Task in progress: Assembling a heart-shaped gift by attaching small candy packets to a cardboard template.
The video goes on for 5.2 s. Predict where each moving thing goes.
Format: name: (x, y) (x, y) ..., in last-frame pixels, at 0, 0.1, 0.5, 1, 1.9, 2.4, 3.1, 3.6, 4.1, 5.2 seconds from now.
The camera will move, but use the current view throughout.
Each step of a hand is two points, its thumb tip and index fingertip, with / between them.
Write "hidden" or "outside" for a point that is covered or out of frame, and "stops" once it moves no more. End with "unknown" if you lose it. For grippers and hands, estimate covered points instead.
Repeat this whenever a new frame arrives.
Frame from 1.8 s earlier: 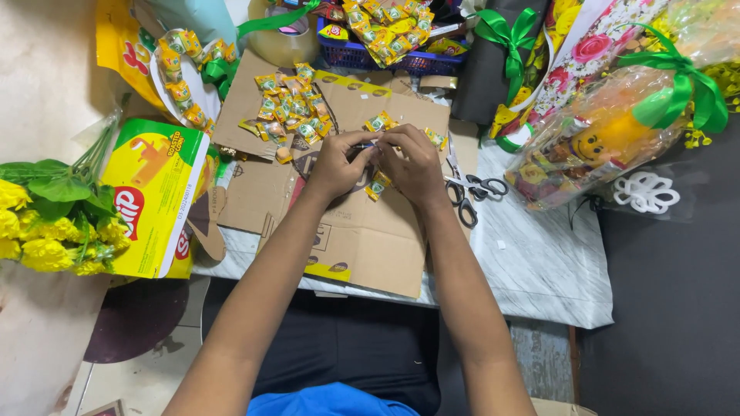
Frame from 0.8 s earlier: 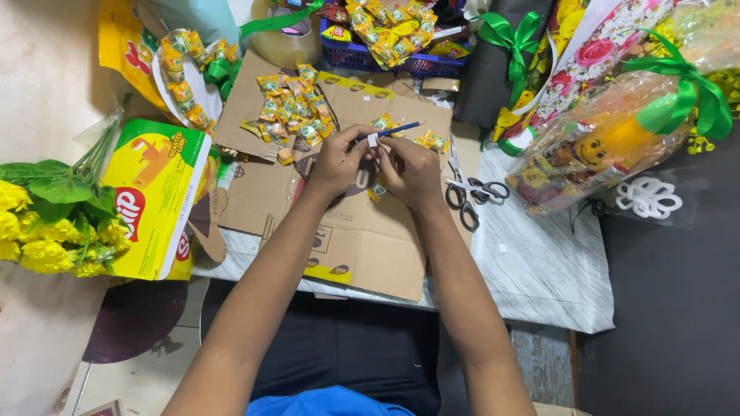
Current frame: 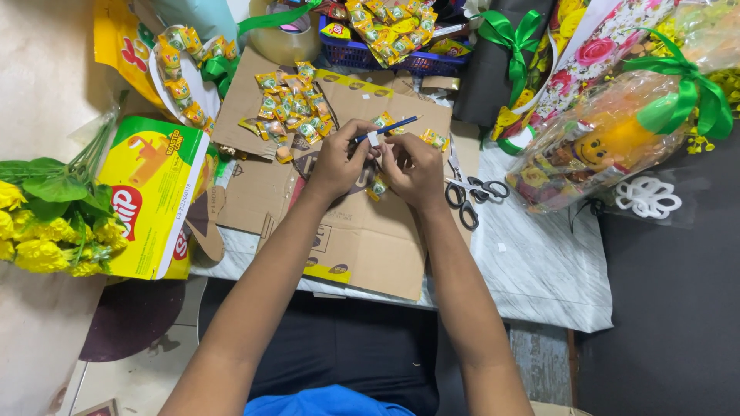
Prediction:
blue pencil: (386, 128) (386, 127) (384, 131) (386, 133) (383, 127) (381, 125) (378, 135) (387, 134) (366, 113) (334, 102)
black-handled scissors: (469, 192) (469, 192) (469, 192) (469, 192) (470, 192) (470, 191) (428, 111) (422, 115) (395, 127) (392, 152)
left hand: (366, 136)/(379, 127) (366, 138)/(378, 127) (369, 143)/(378, 132) (369, 145)/(379, 137) (363, 139)/(369, 135) (363, 136)/(367, 130) (371, 142)/(373, 139) (374, 143)/(377, 142) (367, 133)/(370, 118) (346, 121)/(344, 113)
right hand: (383, 145)/(383, 141) (389, 140)/(388, 139) (401, 126)/(405, 115) (400, 126)/(406, 117) (469, 210)/(484, 192) (475, 217)/(486, 191) (405, 118)/(455, 109) (401, 120)/(455, 106) (369, 140)/(425, 108) (373, 164)/(385, 154)

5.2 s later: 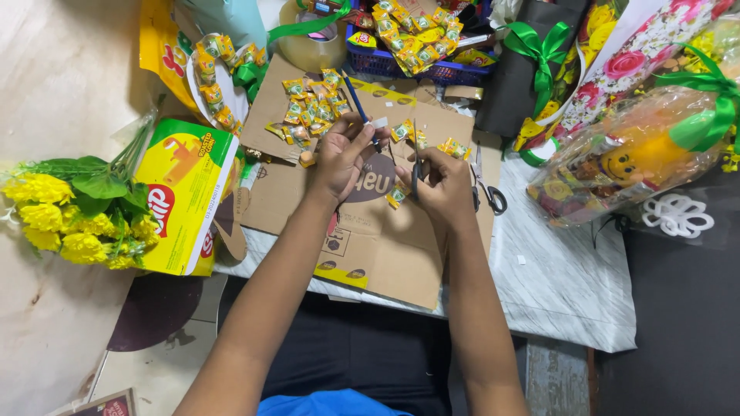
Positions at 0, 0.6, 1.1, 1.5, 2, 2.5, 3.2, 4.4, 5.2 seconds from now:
blue pencil: (360, 109) (376, 113) (376, 112) (381, 114) stops
black-handled scissors: (416, 159) (402, 168) stops
left hand: (371, 127)/(369, 120) (383, 134)/(384, 125) (380, 132)/(382, 123) (384, 134)/(387, 125) stops
right hand: (396, 170)/(408, 161) (384, 175)/(396, 167) (384, 175)/(394, 168) stops

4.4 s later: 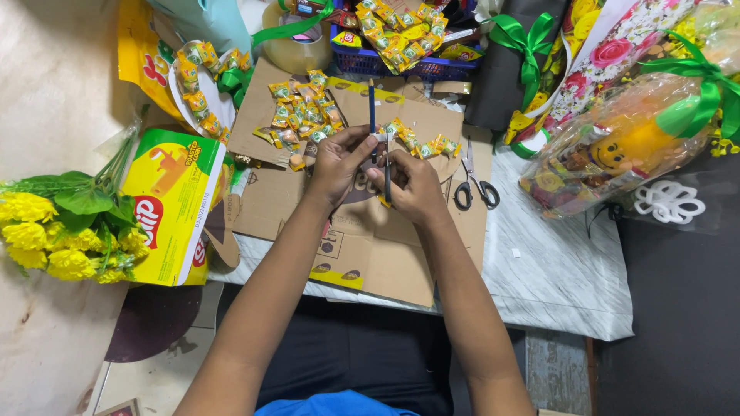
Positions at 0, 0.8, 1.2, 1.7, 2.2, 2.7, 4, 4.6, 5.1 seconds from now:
blue pencil: (372, 116) (372, 115) (368, 113) (367, 111) (376, 115) (394, 133) (352, 127) (351, 118) (351, 118)
black-handled scissors: (387, 168) (385, 168) (384, 166) (383, 160) (403, 152) (414, 140) (402, 146) stops
left hand: (376, 138)/(376, 127) (375, 138)/(375, 127) (372, 136)/(373, 125) (370, 133)/(372, 122) (376, 139)/(380, 127) (386, 148)/(382, 136) (348, 139)/(345, 140) (374, 147)/(371, 139) (381, 142)/(374, 141)
right hand: (371, 173)/(379, 170) (369, 174)/(378, 172) (369, 173)/(379, 172) (370, 172)/(382, 167) (381, 160)/(396, 151) (398, 148)/(422, 138) (387, 156)/(409, 140) (392, 157)/(413, 140) (393, 155)/(412, 138)

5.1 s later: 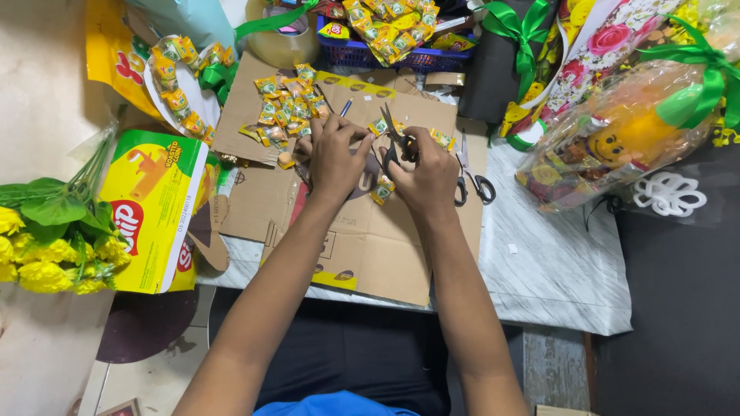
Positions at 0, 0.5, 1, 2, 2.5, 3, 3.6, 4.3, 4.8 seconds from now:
black-handled scissors: (395, 139) (392, 139) (390, 139) (470, 154) (465, 162) stops
small yellow candy packet: (382, 191) (382, 191) (382, 191) (382, 191) (382, 191) (378, 191) (381, 154) (371, 152) (370, 154)
left hand: (372, 138)/(365, 137) (358, 138)/(362, 137) (358, 151)/(370, 145) (376, 148)/(372, 146) (369, 145)/(373, 143) (347, 142)/(368, 141) (372, 153)/(373, 135) (376, 157)/(381, 137) (376, 161)/(383, 138)
right hand: (384, 151)/(404, 133) (384, 151)/(404, 135) (384, 154)/(404, 135) (461, 158)/(485, 164) (469, 163)/(476, 157) (368, 207)/(370, 180) (383, 160)/(389, 162) (383, 147)/(385, 140) (380, 149)/(379, 146)

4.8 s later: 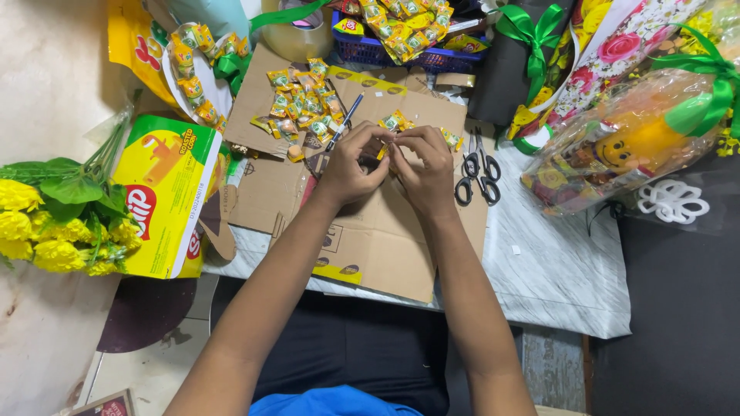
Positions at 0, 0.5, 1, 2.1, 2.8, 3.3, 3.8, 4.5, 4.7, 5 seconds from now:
small yellow candy packet: (384, 149) (388, 138) (388, 142) (332, 136) (335, 135) (373, 154) (383, 168) (385, 164) (387, 162) (390, 150)
left hand: (387, 157)/(395, 134) (385, 143)/(382, 117) (386, 138)/(382, 127) (338, 132)/(351, 109) (336, 132)/(346, 92) (377, 132)/(385, 123) (395, 145)/(398, 135) (392, 139)/(396, 137) (386, 138)/(398, 132) (384, 137)/(395, 124)
right hand: (392, 145)/(392, 142) (396, 144)/(410, 137) (395, 143)/(413, 135) (421, 133)/(424, 134) (487, 149)/(513, 114) (440, 147)/(432, 136) (413, 159)/(397, 146) (394, 145)/(394, 143) (401, 142)/(401, 146) (407, 146)/(407, 154)

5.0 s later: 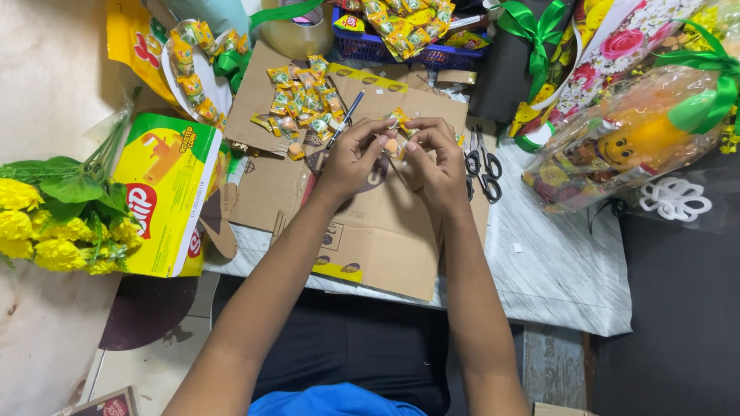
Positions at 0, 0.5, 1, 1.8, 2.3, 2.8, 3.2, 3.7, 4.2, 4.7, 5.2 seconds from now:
left hand: (386, 134)/(397, 121) (390, 140)/(405, 128) (391, 142)/(407, 133) (391, 143)/(408, 138) (390, 143)/(406, 138) (387, 141)/(399, 134) (398, 145)/(402, 132) (396, 147)/(399, 131) (396, 146)/(398, 133) (393, 140)/(396, 130) (391, 138)/(395, 127)
right hand: (409, 143)/(409, 151) (401, 147)/(403, 154) (401, 149)/(403, 156) (398, 151)/(402, 157) (399, 151)/(402, 156) (394, 149)/(410, 139) (397, 145)/(408, 135) (399, 145)/(408, 134) (400, 144)/(408, 134) stops

